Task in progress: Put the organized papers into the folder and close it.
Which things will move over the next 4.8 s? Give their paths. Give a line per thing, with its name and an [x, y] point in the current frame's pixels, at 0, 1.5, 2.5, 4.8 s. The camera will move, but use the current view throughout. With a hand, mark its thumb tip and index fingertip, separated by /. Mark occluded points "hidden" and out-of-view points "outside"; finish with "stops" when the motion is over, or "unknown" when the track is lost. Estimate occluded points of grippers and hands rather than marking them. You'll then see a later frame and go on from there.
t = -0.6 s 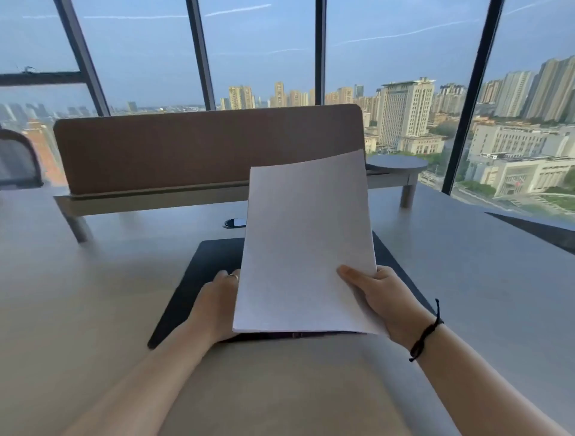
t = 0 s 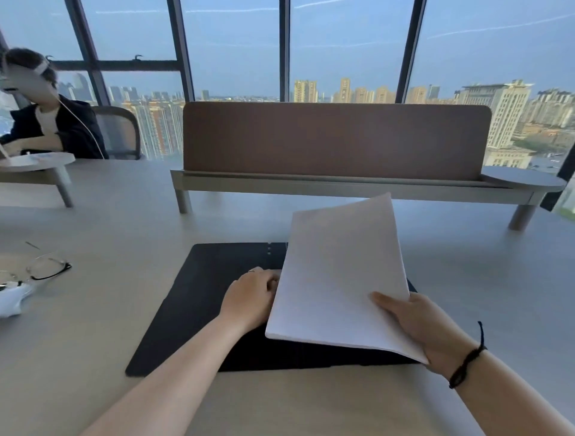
stack of white papers: [341, 279] [389, 282] [379, 294] [355, 328]
black folder: [256, 337] [256, 337] [256, 337] [355, 260]
left hand: [279, 282]/[285, 290] [311, 272]/[303, 259] [319, 278]/[308, 258] [490, 263]/[459, 215]
right hand: [369, 297]/[364, 304] [414, 290]/[409, 297] [399, 284]/[399, 288] unknown

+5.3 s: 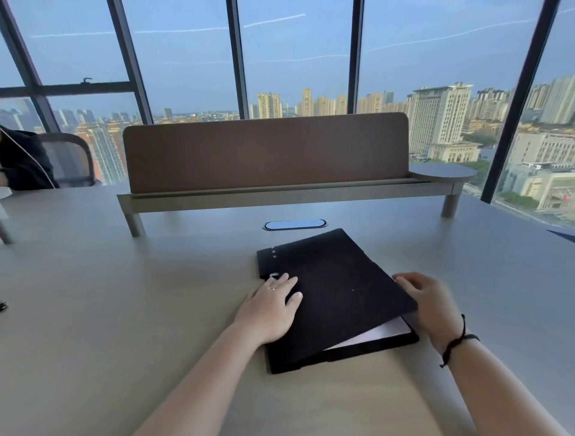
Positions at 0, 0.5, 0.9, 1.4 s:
black folder: [332, 295] [317, 300] [360, 279] [500, 249]
left hand: [298, 292]/[296, 276] [294, 298]/[293, 281] [342, 295]/[332, 276] [481, 261]/[461, 249]
right hand: [395, 287]/[388, 283] [331, 307]/[333, 291] [348, 303]/[356, 299] [493, 261]/[493, 258]

